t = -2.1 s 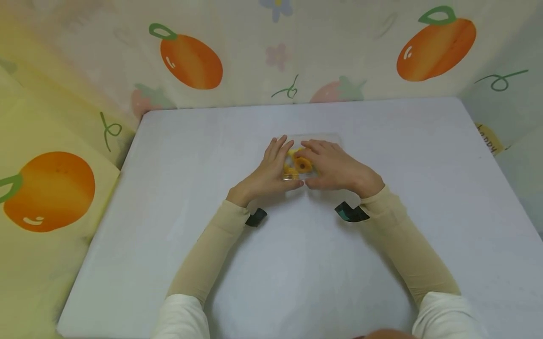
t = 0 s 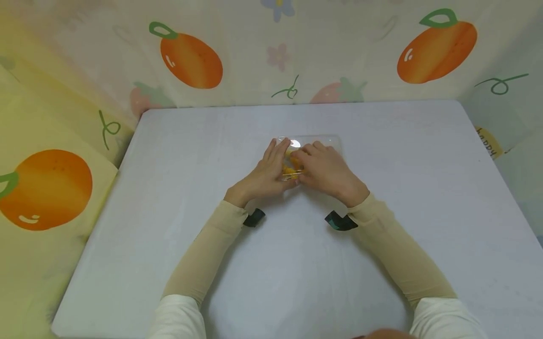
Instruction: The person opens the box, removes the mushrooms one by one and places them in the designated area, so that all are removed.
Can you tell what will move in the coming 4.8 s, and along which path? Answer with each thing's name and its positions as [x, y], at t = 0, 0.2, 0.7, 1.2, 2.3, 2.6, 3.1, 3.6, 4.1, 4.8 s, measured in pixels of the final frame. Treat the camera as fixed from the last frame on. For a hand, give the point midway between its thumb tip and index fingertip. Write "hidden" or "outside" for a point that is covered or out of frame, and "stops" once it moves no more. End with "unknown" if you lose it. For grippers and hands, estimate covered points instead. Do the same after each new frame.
right hand: [291, 167] [292, 167] [294, 170] [292, 165] [292, 159] [292, 163] [294, 160] [311, 148] [322, 137] [329, 122]

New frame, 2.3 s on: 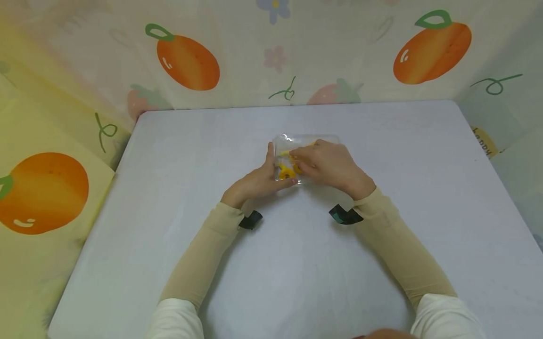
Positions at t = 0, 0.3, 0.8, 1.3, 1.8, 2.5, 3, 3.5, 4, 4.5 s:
clear plastic box with hinged lid: [306, 159] [306, 159] [306, 158] [306, 158] [306, 157] [306, 155] [306, 151] stops
right hand: [290, 160] [290, 164] [292, 161] [308, 149] [320, 138] [327, 123] [334, 114] [338, 118] [333, 125] [334, 123]

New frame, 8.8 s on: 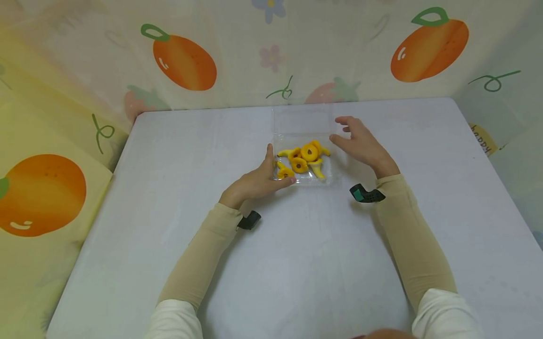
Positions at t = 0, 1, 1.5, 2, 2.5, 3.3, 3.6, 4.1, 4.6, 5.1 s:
right hand: [327, 128] [313, 134] [306, 142] [302, 149] [301, 153] [301, 157] [300, 157] [300, 155] [299, 153] [300, 151]

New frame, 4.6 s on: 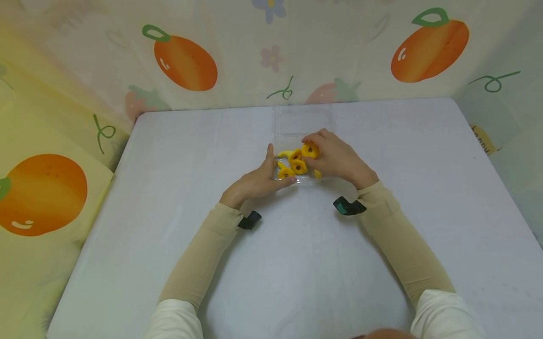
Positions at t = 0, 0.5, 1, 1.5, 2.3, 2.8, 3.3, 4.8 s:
yellow trumpet-shaped mushroom: [310, 150] [312, 147] [310, 148] [309, 150] [307, 150] [305, 147] [304, 144] [315, 129]
right hand: [299, 153] [300, 151] [299, 150] [297, 151] [296, 152] [296, 147] [299, 142] [312, 135]

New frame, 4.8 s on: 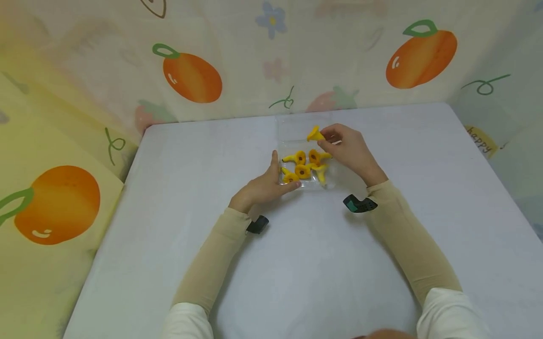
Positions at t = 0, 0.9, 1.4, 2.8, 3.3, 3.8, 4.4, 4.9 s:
yellow trumpet-shaped mushroom: [316, 135] [330, 131] [339, 130] [353, 133] [354, 135] [355, 138] [355, 142] [356, 144]
right hand: [314, 140] [329, 136] [338, 134] [353, 140] [354, 142] [354, 144] [356, 147] [357, 150]

